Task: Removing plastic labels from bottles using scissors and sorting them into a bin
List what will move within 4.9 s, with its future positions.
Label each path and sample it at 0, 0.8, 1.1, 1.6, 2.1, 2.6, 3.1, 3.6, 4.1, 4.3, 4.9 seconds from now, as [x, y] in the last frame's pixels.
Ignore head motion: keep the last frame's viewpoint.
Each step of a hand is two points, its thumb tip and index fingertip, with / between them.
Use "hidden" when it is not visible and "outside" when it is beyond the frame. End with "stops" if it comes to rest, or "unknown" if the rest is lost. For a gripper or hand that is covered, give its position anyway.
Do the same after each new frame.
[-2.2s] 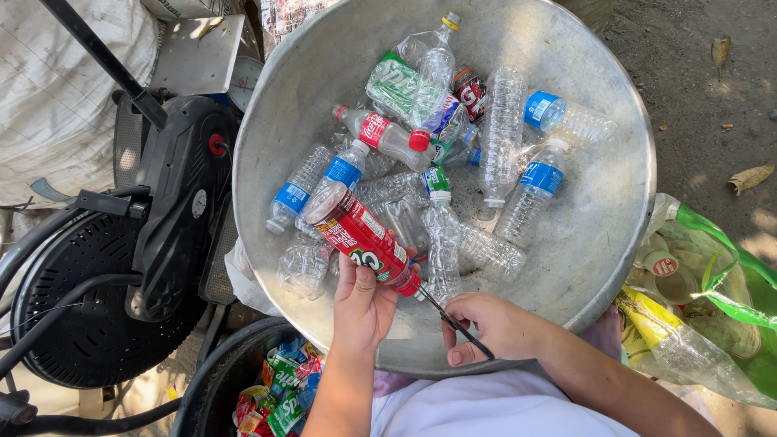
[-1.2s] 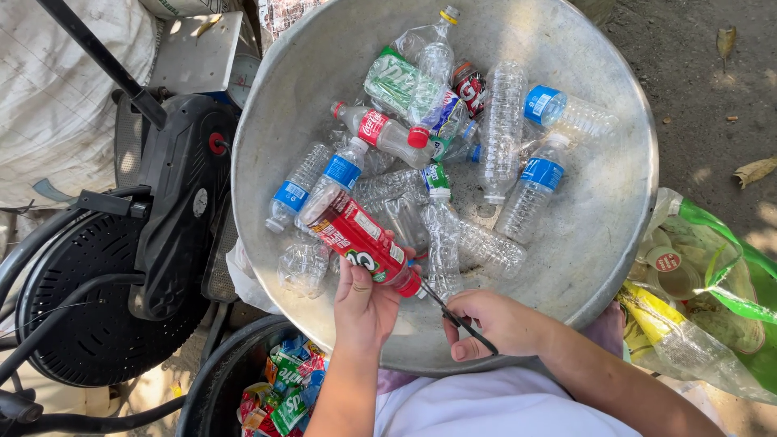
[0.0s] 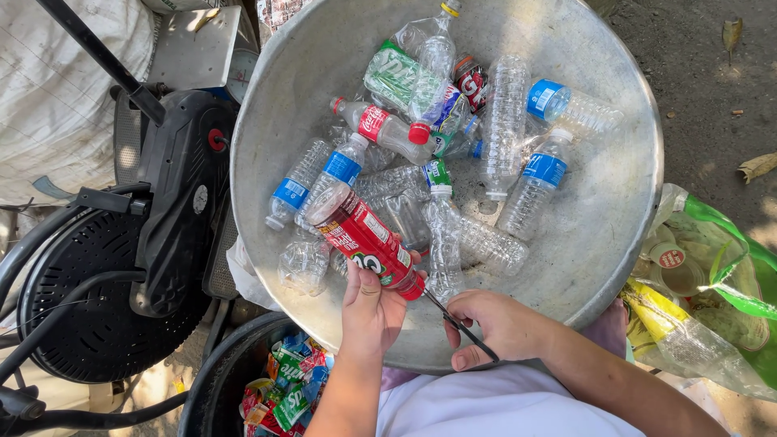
small plastic bottle with red cap: [364, 240] [381, 244] [383, 244] [386, 245] [388, 246] [389, 246] [389, 246] [386, 241] [395, 238] [392, 236] [399, 228]
black-handled scissors: [458, 324] [460, 327] [460, 326] [462, 325] [463, 324] [462, 324] [460, 319] [455, 313] [456, 313] [457, 310] [459, 304]
red plastic bottle label: [365, 242] [381, 244] [383, 244] [386, 245] [388, 246] [389, 247] [389, 246] [387, 242] [395, 239] [393, 237] [399, 229]
left hand: [367, 272]/[372, 231] [379, 273]/[396, 238] [382, 274]/[394, 241] [385, 274]/[399, 242] [388, 277]/[399, 242] [393, 279]/[400, 244] [395, 279]/[399, 242] [395, 276]/[395, 238] [400, 270]/[401, 234] [395, 267]/[393, 231] [398, 257]/[402, 223]
right hand: [451, 374]/[461, 344] [446, 371]/[460, 340] [445, 372]/[461, 340] [449, 373]/[463, 342] [450, 372]/[463, 342] [446, 371]/[462, 338] [448, 363]/[469, 343] [445, 352]/[467, 341] [446, 354]/[467, 343] [442, 345]/[469, 339] [444, 340]/[470, 338]

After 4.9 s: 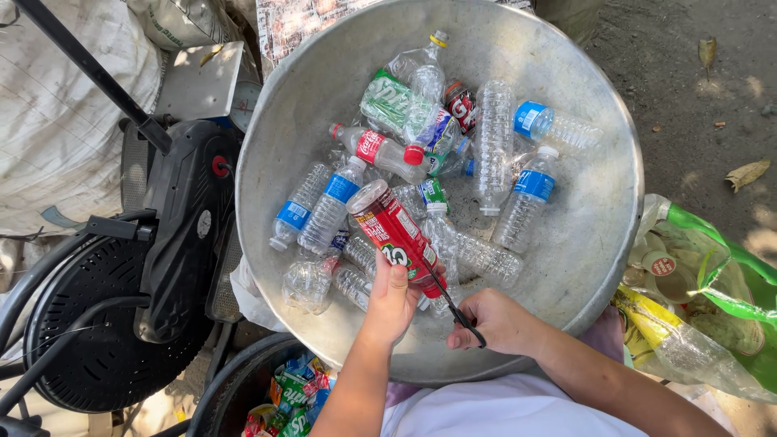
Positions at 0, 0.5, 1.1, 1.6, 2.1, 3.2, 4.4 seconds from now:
small plastic bottle with red cap: [395, 237] [399, 235] [411, 236] [419, 233] [389, 230] [411, 236] [441, 232]
black-handled scissors: [455, 310] [457, 304] [463, 301] [486, 255] [459, 294] [461, 289] [495, 246]
red plastic bottle label: [395, 238] [399, 236] [411, 236] [419, 233] [389, 229] [411, 236] [441, 231]
left hand: [395, 265]/[398, 232] [400, 265]/[406, 231] [413, 265]/[420, 230] [419, 261]/[418, 225] [387, 249]/[396, 223] [407, 256]/[396, 221] [456, 280]/[431, 224]
right hand: [442, 345]/[467, 343] [443, 336]/[474, 329] [454, 334]/[469, 334] [471, 284]/[482, 296] [449, 325]/[476, 323] [444, 318]/[468, 319] [467, 270]/[472, 234]

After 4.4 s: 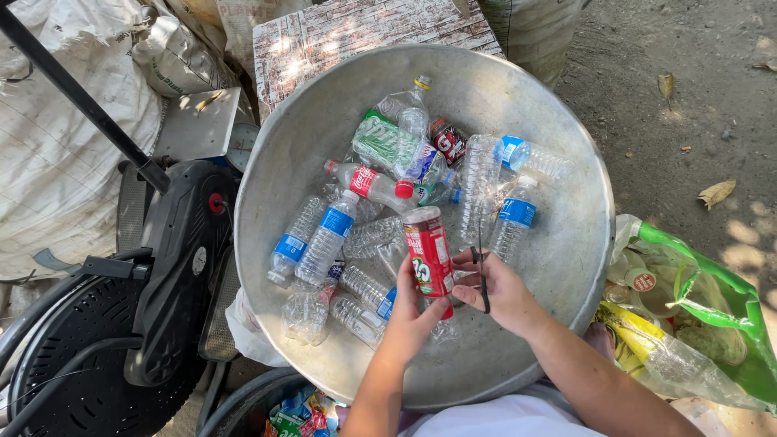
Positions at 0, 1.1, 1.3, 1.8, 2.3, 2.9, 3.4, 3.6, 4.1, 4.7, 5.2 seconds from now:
small plastic bottle with red cap: [429, 259] [441, 261] [442, 263] [440, 264] [439, 267] [440, 265] [442, 267] [441, 269] stops
black-handled scissors: [481, 269] [481, 265] [480, 266] [480, 266] [479, 267] [481, 268] [472, 279] [468, 282] stops
left hand: [446, 304]/[419, 251] [448, 301]/[442, 294] [443, 298]/[436, 293] [435, 297]/[432, 294] [425, 289]/[421, 298] [446, 295]/[425, 284] [437, 289]/[430, 293] [432, 287]/[427, 296] [427, 287]/[425, 303] [422, 287]/[420, 299] [428, 288]/[422, 290]
right hand: [455, 294]/[458, 259] [457, 282]/[462, 260] [457, 283]/[460, 260] [458, 283]/[460, 260] [455, 280]/[459, 262] [456, 281]/[461, 259] [444, 297]/[456, 262] [443, 297]/[455, 264] [441, 301]/[451, 270] stops

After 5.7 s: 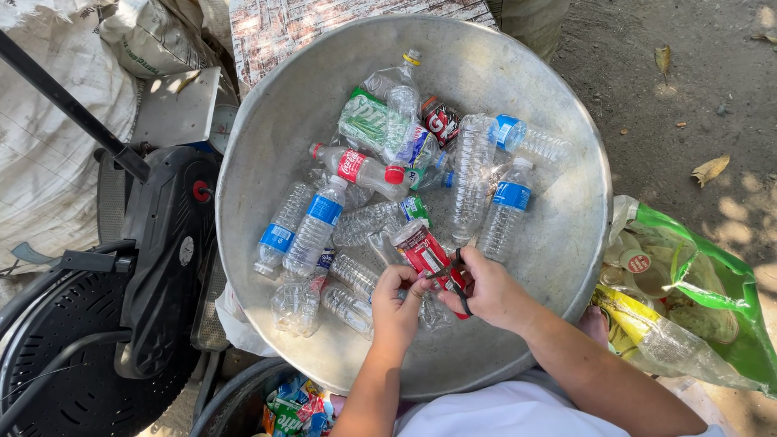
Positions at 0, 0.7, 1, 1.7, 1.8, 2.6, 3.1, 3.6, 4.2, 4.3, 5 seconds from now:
black-handled scissors: [454, 276] [456, 280] [457, 281] [459, 282] [458, 281] [463, 286] [459, 284] [463, 275] [473, 265] [468, 266] [465, 266]
left hand: [431, 279]/[421, 284] [424, 283]/[418, 295] [424, 284]/[418, 295] [417, 280]/[413, 290] [422, 281]/[416, 287] [414, 281]/[414, 295] [440, 293]/[408, 280] [414, 277]/[407, 287] [403, 276]/[399, 291] stops
right hand: [441, 302]/[451, 267] [441, 304]/[447, 272] [441, 307]/[444, 275] [439, 304]/[444, 272] [440, 305]/[449, 271] [438, 309]/[447, 280] [443, 306]/[450, 273] [441, 296]/[450, 262] [451, 280]/[455, 252] [444, 282]/[455, 251] [443, 285]/[456, 254]

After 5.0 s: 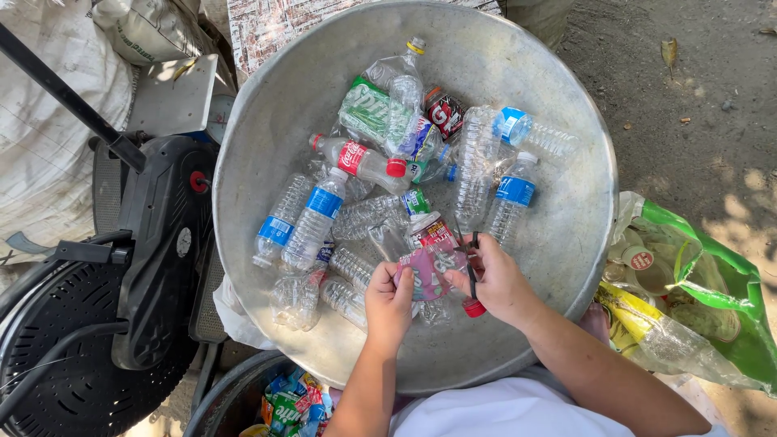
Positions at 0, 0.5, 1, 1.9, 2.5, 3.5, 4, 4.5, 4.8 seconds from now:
red plastic bottle label: [427, 261] [422, 269] [424, 263] [417, 265] [416, 266] [416, 267] [418, 268] [414, 270] [410, 271]
left hand: [410, 268]/[406, 286] [405, 267]/[397, 282] [454, 290]/[428, 273] [429, 272]/[419, 260] [424, 274]/[417, 262] [416, 269]/[416, 275] [413, 273]/[414, 287] [407, 273]/[407, 286] [405, 270]/[406, 279]
right hand: [446, 277]/[460, 247] [449, 274]/[455, 244] [451, 271]/[462, 240] [445, 285]/[460, 248] [446, 285]/[459, 248] [442, 293]/[458, 250] stops

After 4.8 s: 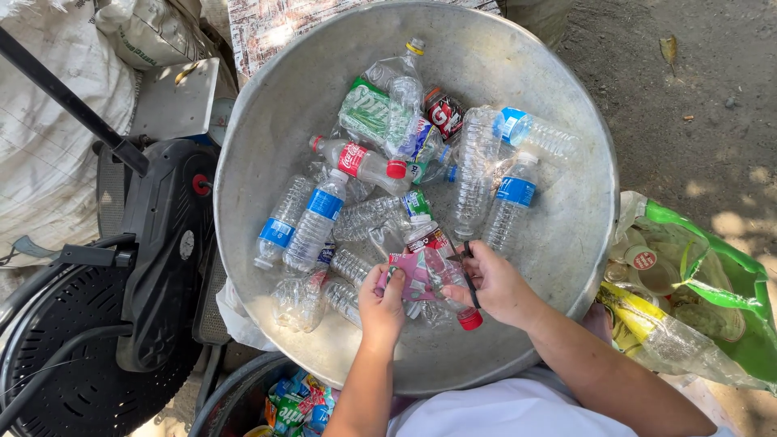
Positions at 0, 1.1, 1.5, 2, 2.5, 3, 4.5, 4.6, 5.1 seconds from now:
small plastic bottle with red cap: [443, 273] [445, 266] [444, 260] [445, 256] [446, 259] [446, 260] stops
black-handled scissors: [466, 267] [478, 258] [478, 255] [469, 261] stops
red plastic bottle label: [409, 272] [399, 267] [402, 260] [406, 262] [400, 259] [396, 261] [409, 262] [403, 268] [390, 268]
left hand: [404, 271]/[404, 280] [428, 289]/[402, 254] [430, 286]/[419, 268] [430, 278]/[420, 259] [420, 277]/[415, 259] [412, 271]/[411, 252] [422, 277]/[409, 261] [431, 277]/[408, 261] [416, 270]/[405, 256]
right hand: [440, 296]/[449, 257] [450, 280]/[454, 249] [450, 276]/[459, 243] [441, 284]/[462, 241] [446, 285]/[459, 246] stops

